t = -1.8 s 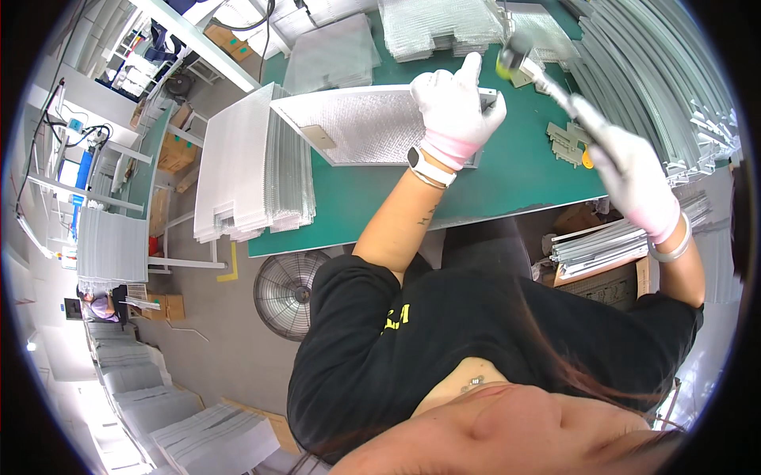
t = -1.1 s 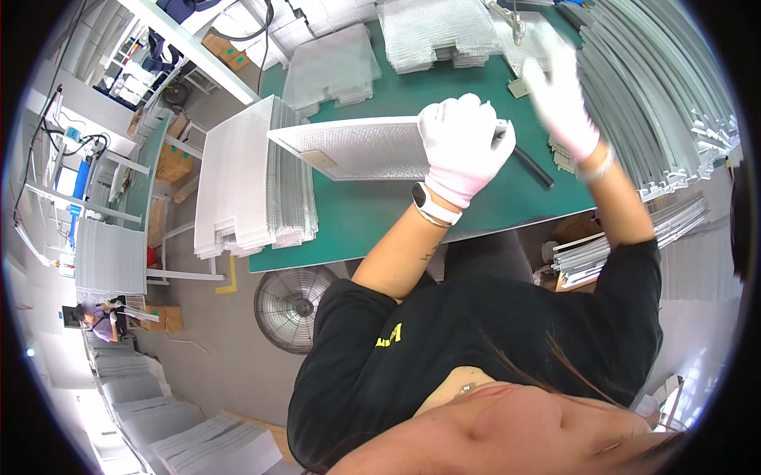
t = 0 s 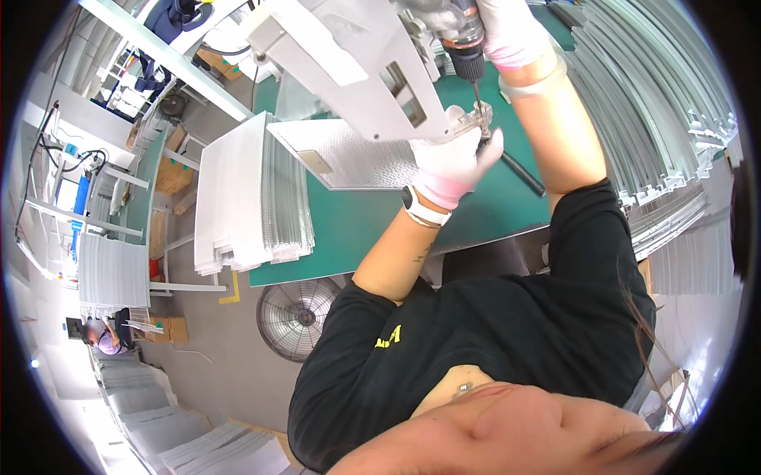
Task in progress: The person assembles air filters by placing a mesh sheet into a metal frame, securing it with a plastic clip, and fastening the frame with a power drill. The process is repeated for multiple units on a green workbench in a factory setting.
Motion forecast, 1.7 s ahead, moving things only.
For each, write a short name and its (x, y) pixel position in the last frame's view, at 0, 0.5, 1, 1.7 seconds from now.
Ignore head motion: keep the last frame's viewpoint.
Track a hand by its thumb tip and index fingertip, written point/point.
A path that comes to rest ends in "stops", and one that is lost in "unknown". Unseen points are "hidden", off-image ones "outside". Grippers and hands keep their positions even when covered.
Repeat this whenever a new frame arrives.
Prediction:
metal-framed mesh filter: (366, 159) (356, 174) (364, 160) (404, 239)
orange power drill with grey attachment: (464, 33) (479, 45) (496, 59) (493, 25)
left hand: (490, 131)/(480, 138) (495, 143)/(485, 135) (492, 144)/(482, 142) (383, 256)/(365, 233)

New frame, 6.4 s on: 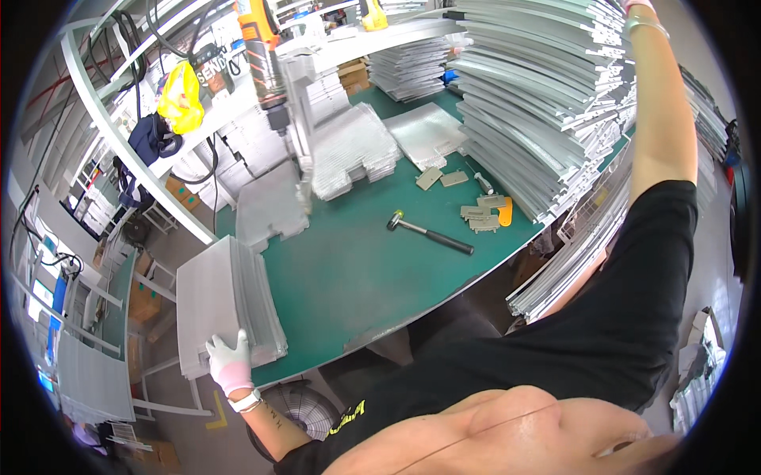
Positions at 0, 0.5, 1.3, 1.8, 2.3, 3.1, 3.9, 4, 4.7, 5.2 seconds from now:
notched mesh sheet: (208, 297) (201, 300) (201, 306) (156, 288) (327, 261) (335, 282) (323, 286) (323, 286) hidden hidden
notched mesh sheet: (269, 204) (269, 204) (269, 204) (269, 204) (269, 204) (269, 202) (270, 202) (300, 236) (342, 285) (344, 287)
left hand: (241, 334)/(212, 336) (218, 324)/(199, 334) (198, 342)/(183, 344) (126, 357)/(133, 351) (378, 355)/(345, 338) (364, 312)/(338, 291) (322, 303)/(300, 292) (277, 328)/(281, 306) (342, 335)/(314, 329) (343, 337)/(313, 331)

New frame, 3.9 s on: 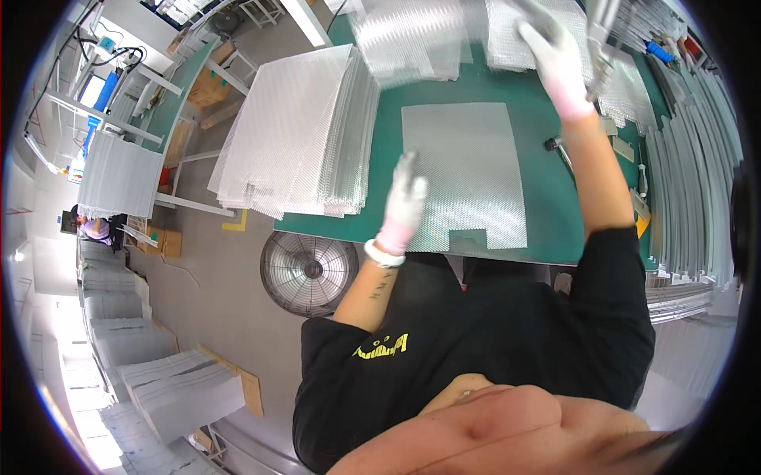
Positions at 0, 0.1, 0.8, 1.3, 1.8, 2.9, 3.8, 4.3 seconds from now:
notched mesh sheet: (434, 33) (452, 92) (461, 169) (458, 171) (476, 173) hidden hidden hidden
notched mesh sheet: (523, 30) (523, 30) hidden hidden (540, 45) (480, 140) (477, 161) (470, 161)
left hand: (431, 180)/(409, 151) (368, 192)/(381, 160) (428, 223)/(401, 199) (427, 225)/(397, 200) (433, 213)/(425, 180) (448, 201)/(411, 171) (443, 207)/(414, 177) (445, 207)/(435, 179)
right hand: (521, 29)/(517, 4) (546, 107)/(546, 81) (513, 218)/(516, 196) (509, 222)/(514, 199) (589, 72)/(593, 56) (543, 202)/(545, 175) (524, 209)/(528, 186) (457, 100)/(459, 79)

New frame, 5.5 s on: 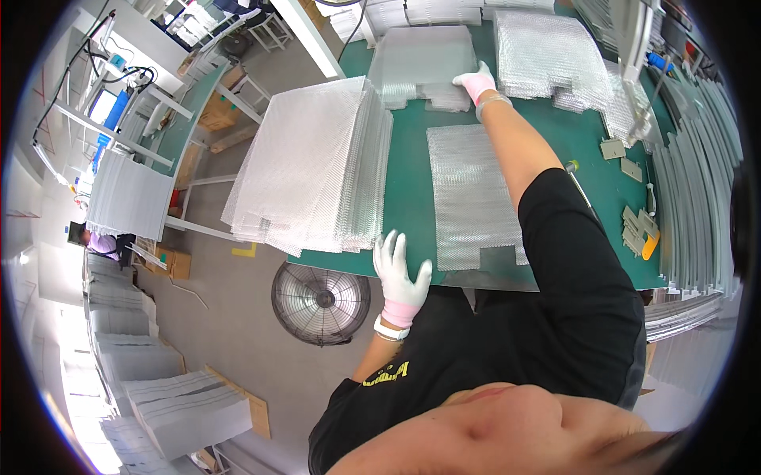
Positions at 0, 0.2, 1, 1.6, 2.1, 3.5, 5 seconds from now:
notched mesh sheet: (423, 63) (414, 67) (393, 32) (456, 156) (488, 184) (484, 196) hidden
notched mesh sheet: (628, 107) (628, 107) (628, 107) (628, 107) (628, 107) (618, 95) (483, 190)
left hand: (424, 264)/(399, 236) (424, 266)/(397, 239) (435, 269)/(410, 239) (437, 246)/(406, 203) (454, 225)/(420, 191) (432, 244)/(413, 208) (460, 233)/(434, 196)
right hand: (449, 80)/(476, 63) (449, 82)/(476, 70) (424, 20)/outside (547, 207)/(573, 160) (538, 238)/(547, 202) (606, 93)/(620, 96) (529, 226)/(547, 189)

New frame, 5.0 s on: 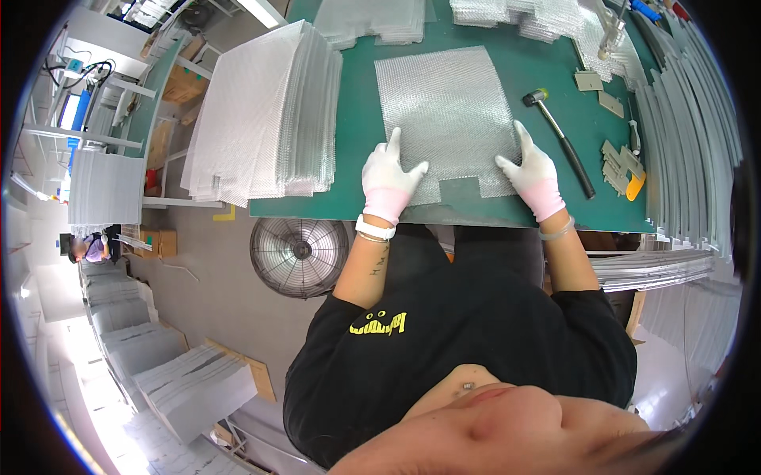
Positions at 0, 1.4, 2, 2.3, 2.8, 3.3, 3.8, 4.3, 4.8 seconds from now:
notched mesh sheet: (445, 121) (451, 152) (451, 152) (451, 152) (448, 157) (459, 160) (460, 190) (456, 148) (453, 139)
grey-green plastic clip: (587, 81) (563, 158) (469, 237) (466, 236) (463, 236) (487, 236) (506, 251) (468, 201) (467, 195)
left hand: (424, 167)/(394, 130) (432, 264)/(441, 259) (441, 231)/(448, 229) (455, 237)/(463, 241) (452, 246)/(465, 241) (483, 213)/(497, 174) (499, 239)/(505, 201) (468, 180)/(484, 152) (511, 270)/(518, 241)
right hand: (500, 158)/(518, 120) (568, 171)/(566, 148) (478, 238)/(464, 236) (478, 236)/(471, 237) (488, 228)/(482, 231) (493, 234)/(481, 227) (513, 236)/(506, 233) (530, 244)/(527, 227) (514, 265)/(514, 256)

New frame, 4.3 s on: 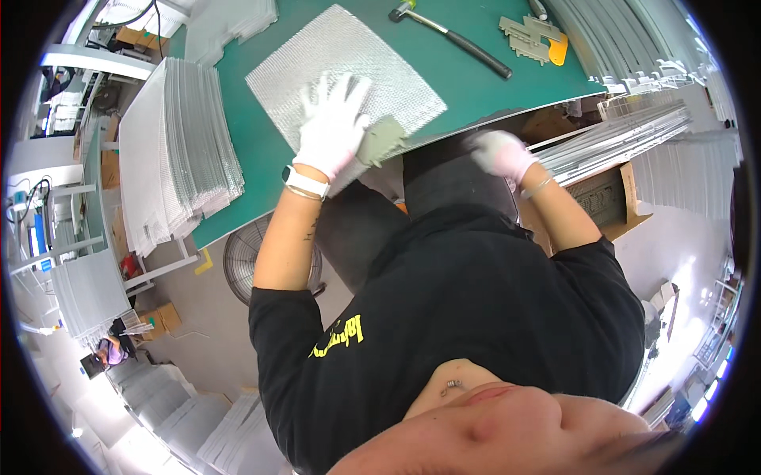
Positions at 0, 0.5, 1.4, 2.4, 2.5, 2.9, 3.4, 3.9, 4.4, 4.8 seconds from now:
notched mesh sheet: (345, 95) (334, 88) (334, 88) (304, 71) (304, 72) (306, 77) (304, 78) (300, 89) (279, 68) (200, 64)
grey-green plastic clip: (380, 140) (371, 133) (371, 133) (327, 112) (325, 112) (327, 117) (332, 119) (336, 120) (344, 132) (323, 185)
bent metal frame strip: (559, 139) (552, 130) (469, 128) (443, 129) (444, 130) (443, 130) (448, 128) (453, 132) (469, 144) (480, 147)
left hand: (368, 119)/(371, 85) (459, 190)/(454, 157) (334, 206)/(326, 195) (381, 71)/(386, 62) (382, 71)/(385, 61) (387, 76)/(384, 67) (388, 85)/(391, 74) (271, 161)/(273, 140) (281, 181)/(237, 164) (238, 243)/(234, 214)
right hand: (479, 159)/(469, 144) (456, 183)/(451, 173) outside (431, 115)/(418, 83) (431, 119)/(418, 87) (430, 123)/(419, 92) (398, 77)/(389, 63) (382, 78)/(387, 75) (417, 76)/(421, 74) (427, 63)/(411, 52)

